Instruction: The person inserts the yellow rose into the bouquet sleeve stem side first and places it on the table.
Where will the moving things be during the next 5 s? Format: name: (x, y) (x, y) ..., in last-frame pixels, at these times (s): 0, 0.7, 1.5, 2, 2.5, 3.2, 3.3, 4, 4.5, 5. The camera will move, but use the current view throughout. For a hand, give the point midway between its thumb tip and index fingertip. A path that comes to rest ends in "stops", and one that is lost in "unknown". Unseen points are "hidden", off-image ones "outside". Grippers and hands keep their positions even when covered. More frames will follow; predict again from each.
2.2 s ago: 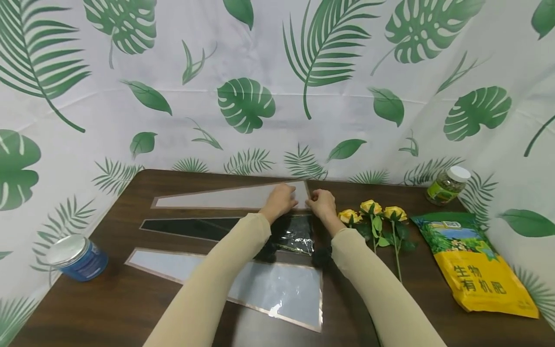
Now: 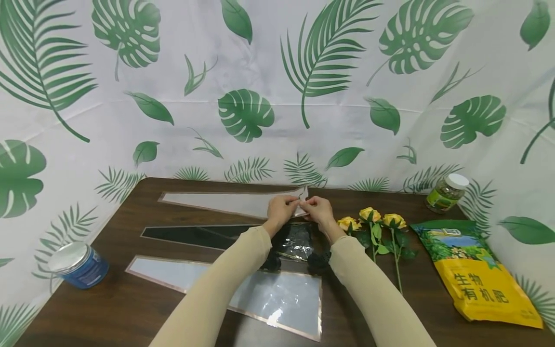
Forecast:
yellow rose: (350, 227) (350, 227) (350, 227) (350, 227) (350, 262) (350, 226) (357, 214) (371, 183) (337, 190) (322, 197)
left hand: (301, 199) (297, 193) (295, 190) (295, 189) (294, 189) (293, 189) (293, 189) (300, 193) (305, 190) (306, 192)
right hand: (305, 204) (310, 203) (335, 197) (364, 258) (356, 272) (353, 229) (359, 214) (375, 182) (342, 189) (344, 187)

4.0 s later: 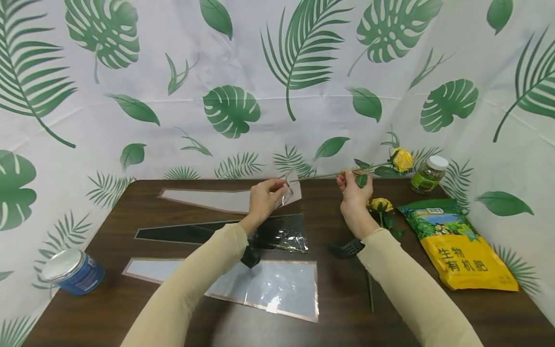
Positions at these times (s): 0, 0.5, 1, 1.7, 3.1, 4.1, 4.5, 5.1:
yellow rose: (357, 172) (326, 180) (312, 188) (302, 191) stops
left hand: (289, 185) (295, 182) (296, 183) (300, 182) (300, 183) (301, 180) stops
right hand: (361, 170) (330, 179) (331, 177) (329, 177) (329, 177) (315, 183) (310, 188) (308, 191)

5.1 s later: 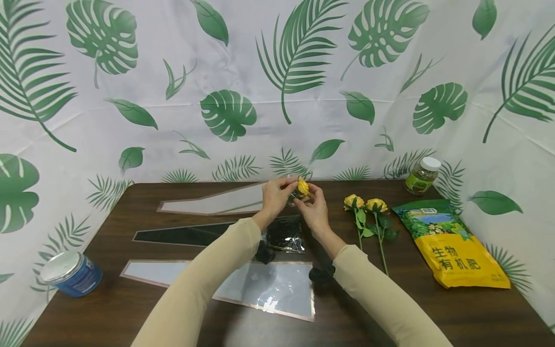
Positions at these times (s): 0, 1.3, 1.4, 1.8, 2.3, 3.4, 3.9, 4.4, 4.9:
yellow rose: (295, 191) (275, 200) (275, 200) (266, 202) (265, 204) (253, 199) stops
left hand: (300, 181) (282, 195) (280, 195) (272, 200) unknown
right hand: (303, 192) (305, 193) (306, 192) (308, 197) (307, 206) (314, 224) (306, 236) (302, 240) (301, 233)

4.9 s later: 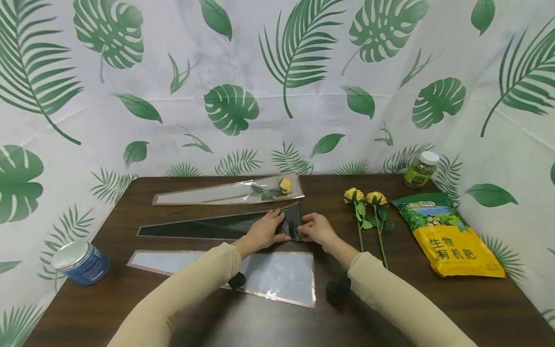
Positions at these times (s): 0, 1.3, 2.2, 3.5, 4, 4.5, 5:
black bouquet sleeve: (228, 227) (233, 222) (236, 226) (245, 216) (241, 214) (238, 213) (237, 211)
yellow rose: (359, 227) (359, 227) (359, 227) (359, 227) (359, 227) (355, 229) (356, 192)
left hand: (290, 225) (294, 219) (294, 219) (293, 212) stops
right hand: (302, 225) (300, 222) (301, 220) (305, 217) (344, 210) (358, 232) (358, 193)

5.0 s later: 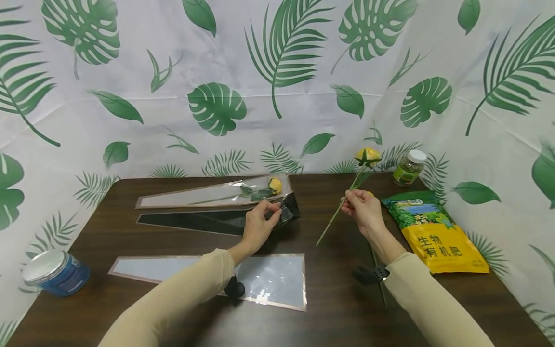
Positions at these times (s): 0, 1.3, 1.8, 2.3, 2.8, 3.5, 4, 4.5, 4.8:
yellow rose: (348, 194) (333, 194) (323, 198) (320, 203) (316, 205) (299, 207) (300, 211) (294, 206) (294, 206)
left hand: (282, 210) (287, 208) (290, 206) (291, 208) (292, 208) (294, 205) stops
right hand: (349, 193) (331, 194) (316, 201) (326, 193) (331, 200) (317, 204) (334, 199) (324, 200) (318, 202)

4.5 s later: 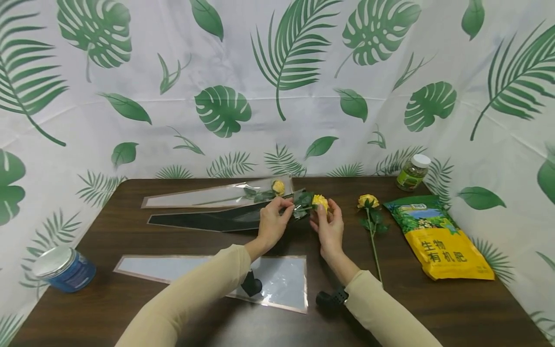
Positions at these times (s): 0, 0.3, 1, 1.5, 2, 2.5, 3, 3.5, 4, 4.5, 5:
light blue bouquet sleeve: (254, 272) (254, 272) (254, 272) (254, 272) (254, 272) (254, 272) (254, 272) (254, 272) (254, 272) (232, 260) (228, 265)
yellow rose: (297, 207) (296, 207) (299, 208) (286, 212) (276, 217) (271, 220) (271, 223) (270, 222) (262, 220) stops
left hand: (297, 205) (298, 204) (301, 205) (287, 210) (287, 213) (277, 217) (275, 221) (275, 219) (287, 253) (293, 269) (294, 266)
right hand: (326, 202) (320, 204) (310, 210) (316, 206) (307, 213) (312, 222) (312, 232) (314, 230) (326, 239) (312, 274) (311, 278)

